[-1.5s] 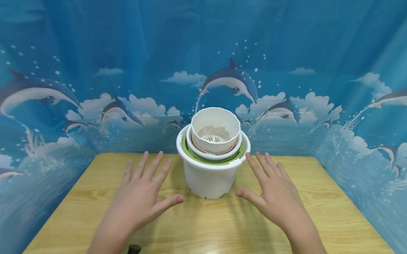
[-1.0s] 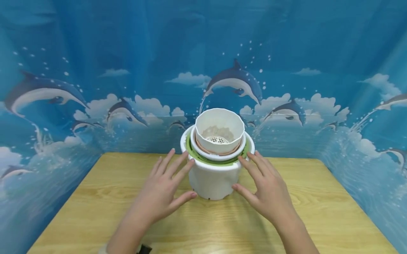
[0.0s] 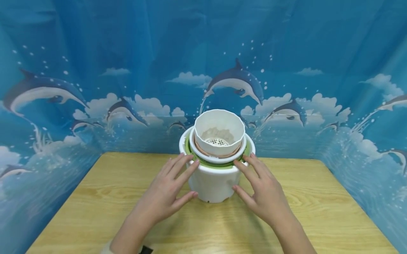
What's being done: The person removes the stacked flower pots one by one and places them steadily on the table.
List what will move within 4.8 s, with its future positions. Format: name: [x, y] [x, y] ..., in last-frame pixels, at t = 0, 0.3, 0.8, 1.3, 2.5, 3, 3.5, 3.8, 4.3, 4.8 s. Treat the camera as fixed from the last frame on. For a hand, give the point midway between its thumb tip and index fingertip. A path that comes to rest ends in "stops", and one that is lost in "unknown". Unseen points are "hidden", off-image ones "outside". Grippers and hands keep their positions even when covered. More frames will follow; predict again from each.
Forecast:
small white faceted flower pot: [219, 133] [219, 136] [217, 142] [214, 146] [212, 156] [211, 163] [210, 163] [210, 163] [209, 159] [212, 154]
peach faceted flower pot: [219, 145] [218, 148] [216, 154] [214, 159] [210, 169] [210, 175] [208, 175] [208, 175] [208, 175] [207, 171]
stack of large white and green round flower pots: [216, 165] [215, 168] [214, 174] [211, 179] [209, 189] [208, 196] [209, 196] [208, 196] stops
left hand: [197, 179] [199, 179] [197, 184] [196, 190] [187, 200] [183, 207] stops
right hand: [234, 175] [233, 177] [231, 183] [231, 189] [228, 204] [225, 215] [235, 194] [227, 187] [221, 181] [219, 173]

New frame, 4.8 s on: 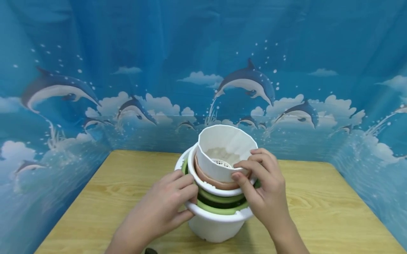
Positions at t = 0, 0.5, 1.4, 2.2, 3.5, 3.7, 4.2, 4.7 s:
small white faceted flower pot: [226, 155] [229, 155] [225, 156] [219, 151] [234, 145] [240, 142] [250, 138] [268, 135]
peach faceted flower pot: [221, 171] [221, 173] [221, 170] [220, 162] stops
stack of large white and green round flower pots: [218, 195] [217, 193] [216, 192] [212, 188] stops
right hand: [233, 174] [240, 169] [226, 182] [232, 165] [247, 173] [252, 172] [265, 171] [283, 165]

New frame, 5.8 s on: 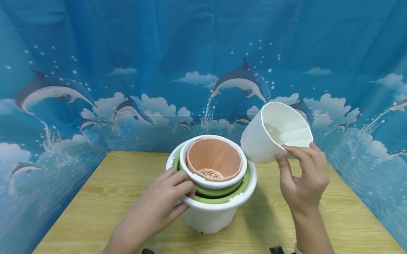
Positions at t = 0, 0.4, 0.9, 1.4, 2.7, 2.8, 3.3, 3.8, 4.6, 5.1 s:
small white faceted flower pot: [275, 133] [278, 135] [279, 137] [282, 142] [284, 165] [284, 165] [290, 164] [296, 165] [304, 165] [304, 163]
right hand: [282, 150] [283, 149] [283, 148] [283, 149] [283, 164] [283, 164] [286, 167] [290, 167] [295, 163] [291, 164]

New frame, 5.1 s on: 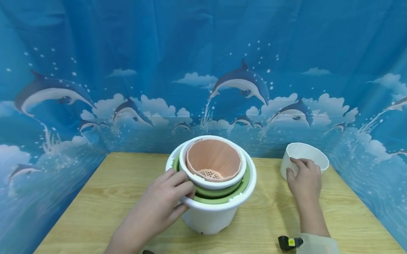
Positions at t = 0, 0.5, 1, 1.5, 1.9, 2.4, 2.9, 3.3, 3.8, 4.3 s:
small white faceted flower pot: [303, 163] [311, 162] stops
right hand: [291, 164] [293, 164] [290, 159] [262, 153] [234, 176] [222, 183] [219, 184] [220, 181] [216, 179] [221, 178]

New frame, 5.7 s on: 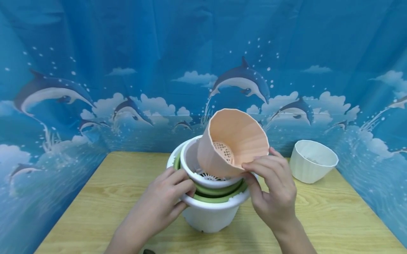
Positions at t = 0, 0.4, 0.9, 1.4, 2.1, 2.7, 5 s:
peach faceted flower pot: [232, 143] [239, 140] [245, 137] [256, 132] [271, 128] [275, 129] [269, 160]
right hand: [245, 170] [253, 167] [260, 166] [269, 164] [280, 154] [281, 151] [268, 163]

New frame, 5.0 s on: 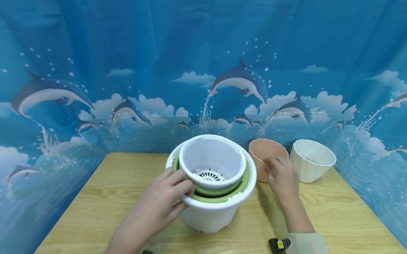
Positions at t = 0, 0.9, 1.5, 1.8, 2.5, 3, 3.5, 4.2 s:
right hand: [266, 163] [274, 162] [271, 160] [264, 154] [245, 161] [232, 170] [220, 180] [217, 186]

